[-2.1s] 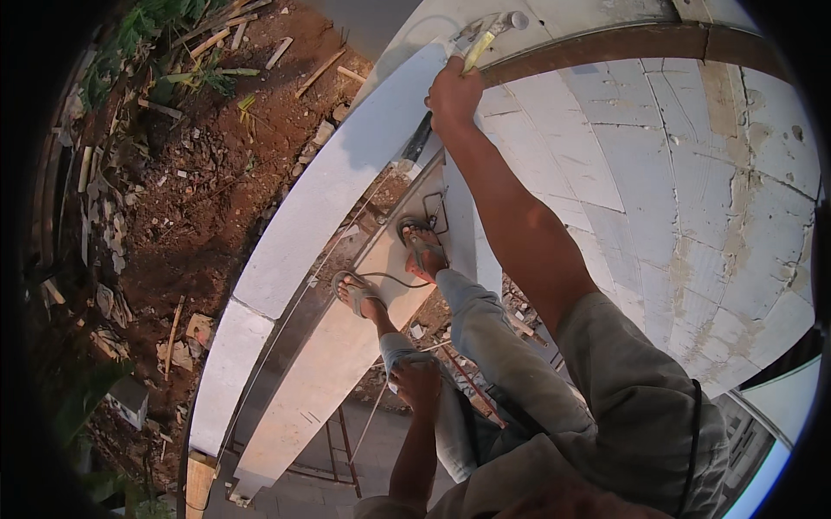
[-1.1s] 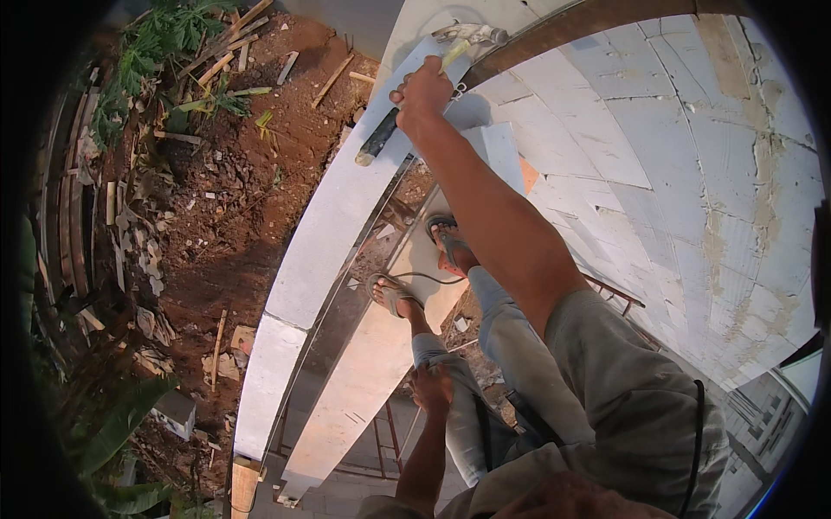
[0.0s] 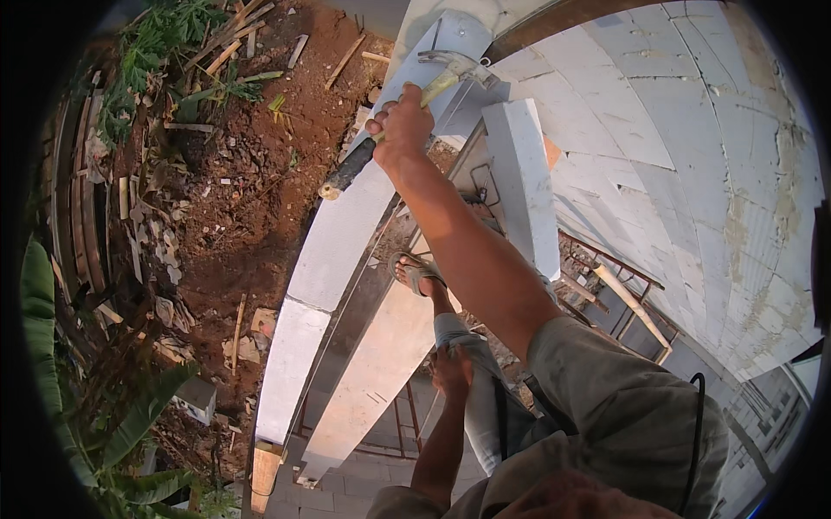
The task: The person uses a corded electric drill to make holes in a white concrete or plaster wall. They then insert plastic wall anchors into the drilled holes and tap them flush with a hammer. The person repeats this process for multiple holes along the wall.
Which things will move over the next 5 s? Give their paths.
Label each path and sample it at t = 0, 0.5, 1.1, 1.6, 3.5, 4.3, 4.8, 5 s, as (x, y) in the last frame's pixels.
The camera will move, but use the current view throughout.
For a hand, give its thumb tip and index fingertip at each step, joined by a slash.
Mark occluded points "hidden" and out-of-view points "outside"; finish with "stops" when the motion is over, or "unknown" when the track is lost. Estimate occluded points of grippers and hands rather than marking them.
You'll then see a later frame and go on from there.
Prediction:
claw hammer with yellow and black handle: (413, 106) (419, 162) (482, 289) (538, 287) (490, 116) (483, 157) (479, 165) (470, 146)
metal nail: (436, 34) (424, 77) (419, 171) (442, 227) (487, 37) (481, 25) stops
left hand: (459, 348)/(444, 347) (449, 340)/(437, 341) (432, 173)/(449, 183) (442, 237)/(447, 243) (473, 38)/(465, 39) (470, 31)/(460, 38) stops
right hand: (407, 86)/(399, 95) (412, 130)/(410, 153) (463, 281)/(471, 307) (528, 275)/(526, 293) (483, 125)/(495, 142) (475, 149)/(485, 156) (475, 145)/(486, 156) (471, 143)/(478, 153)

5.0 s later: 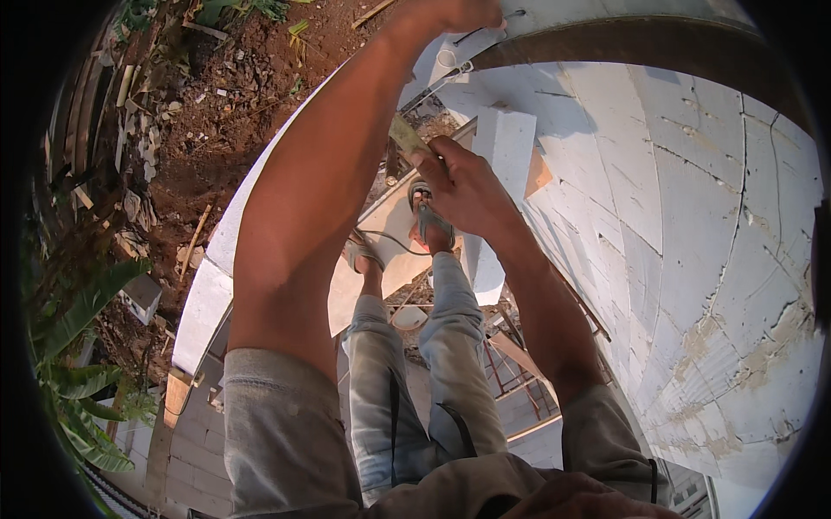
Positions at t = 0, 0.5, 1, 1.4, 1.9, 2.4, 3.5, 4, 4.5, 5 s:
claw hammer with yellow and black handle: (425, 158) (430, 140) (434, 155) (425, 174) (445, 132) (435, 192) (508, 257) (520, 211) (509, 215) (509, 215)
orange corded electric drill: hidden hidden hidden hidden hidden hidden hidden (413, 236) (413, 236) (432, 237)
metal nail: (510, 16) hidden hidden hidden hidden (513, 16) hidden hidden hidden (391, 210)
left hand: (491, 19)/(474, 20) (490, 10)/(474, 11) (470, 11)/(463, 12) (481, 12)/(471, 10) (481, 9)/(472, 8) (487, 19)/(475, 26) (476, 47)/(468, 53) (367, 303)/(373, 299) (369, 266)/(368, 260) (394, 213)/(392, 210)
right hand: (424, 157)/(434, 168) (435, 143)/(447, 155) (421, 165)/(430, 179) (422, 156)/(429, 164) (440, 139)/(450, 152) (439, 196)/(447, 206) (507, 268)/(509, 271) (517, 212)/(529, 207) (430, 266)/(445, 247) (425, 262)/(437, 244)

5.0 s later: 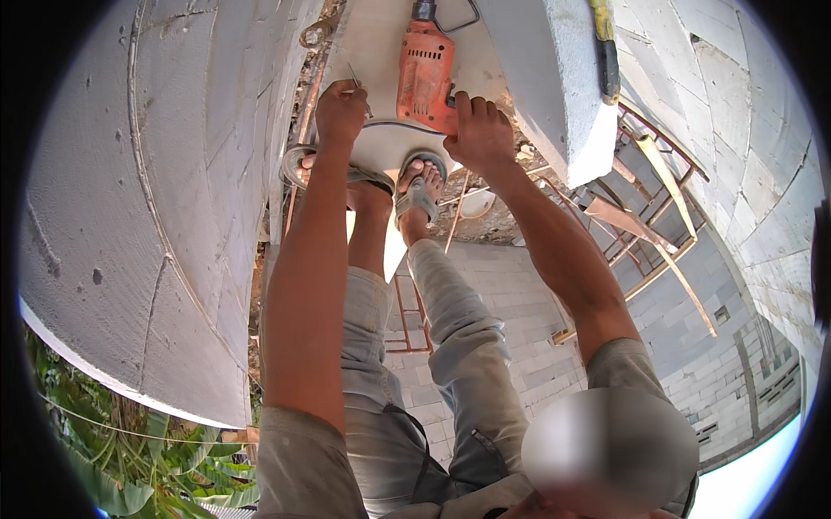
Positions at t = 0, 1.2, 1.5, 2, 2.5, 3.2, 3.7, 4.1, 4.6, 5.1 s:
right hand: (457, 140)/(462, 102) (205, 379)/(119, 316) unknown

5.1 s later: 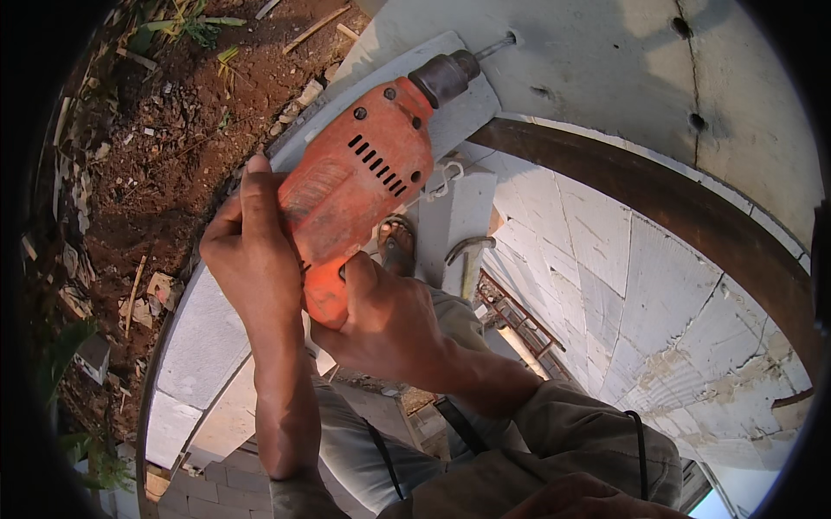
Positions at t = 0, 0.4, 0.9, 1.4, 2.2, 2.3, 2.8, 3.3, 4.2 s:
orange corded electric drill: (353, 179) (355, 181) (354, 179) (384, 135) (337, 182) (343, 187) (351, 191) (355, 188) (359, 179)
left hand: (255, 161)/(285, 186) (255, 162)/(287, 185) (254, 154)/(286, 193) (436, 106)/(368, 68) (186, 209)/(234, 166) (204, 199)/(245, 166) (199, 200)/(253, 167) (202, 196)/(253, 163) (208, 182)/(264, 156)

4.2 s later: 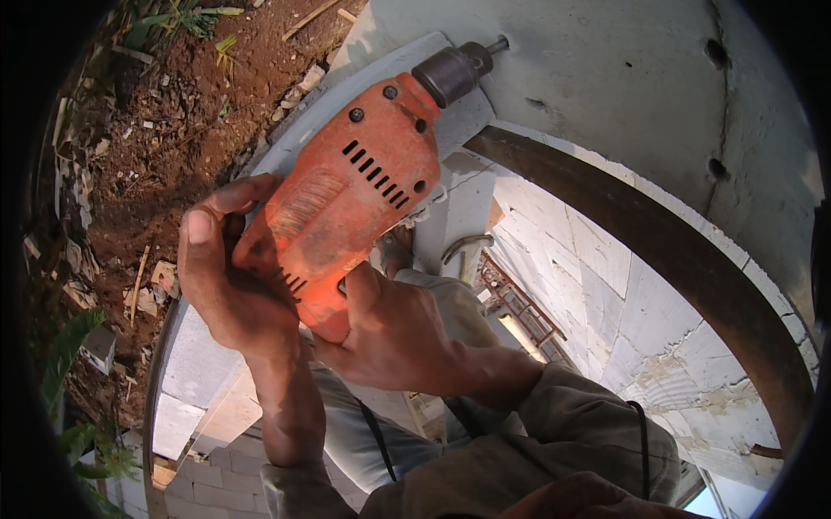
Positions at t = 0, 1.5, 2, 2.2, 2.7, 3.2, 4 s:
orange corded electric drill: (341, 200) (325, 193) (305, 212) (296, 217) (248, 297) (297, 286) (326, 294)
left hand: (186, 223)/(241, 185) (246, 197)/(287, 203) (216, 227)/(259, 217) (204, 238)/(251, 214) (181, 325)/(214, 295) (219, 310)/(250, 298) (230, 320)/(263, 313)
right hand: (315, 334)/(346, 286) (297, 333)/(344, 283) (284, 359)/(322, 299) (279, 364)/(313, 294) (268, 406)/(282, 349) (297, 399)/(321, 345) (321, 416)/(346, 360)

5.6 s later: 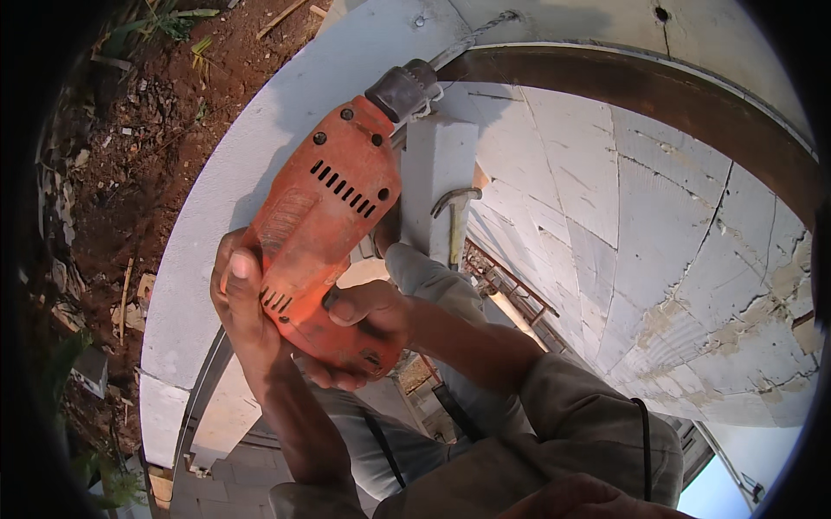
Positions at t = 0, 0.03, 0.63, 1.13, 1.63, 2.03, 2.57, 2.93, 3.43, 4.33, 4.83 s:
orange corded electric drill: (321, 223) (323, 217) (328, 237) (338, 203) (329, 195) (339, 196) (346, 196) (357, 200) (358, 203) (335, 190) (354, 195)
left hand: (236, 257)/(266, 222) (237, 255)/(266, 219) (414, 169)/(320, 137) (383, 171)/(343, 135) (376, 165)/(334, 120) (392, 164)/(349, 123) (397, 161)/(356, 129) (407, 164)/(365, 131) (414, 168)/(370, 135) (391, 157)/(356, 117) (403, 157)/(375, 126)
right hand: (336, 293)/(291, 350) (335, 297)/(288, 352) (318, 324)/(310, 360) (316, 285)/(291, 322) (302, 290)/(294, 312) (311, 298)/(313, 317) (315, 304)/(316, 324) (329, 319)/(322, 340) (337, 326)/(324, 343) (296, 313)/(290, 328) (325, 320)/(320, 339)

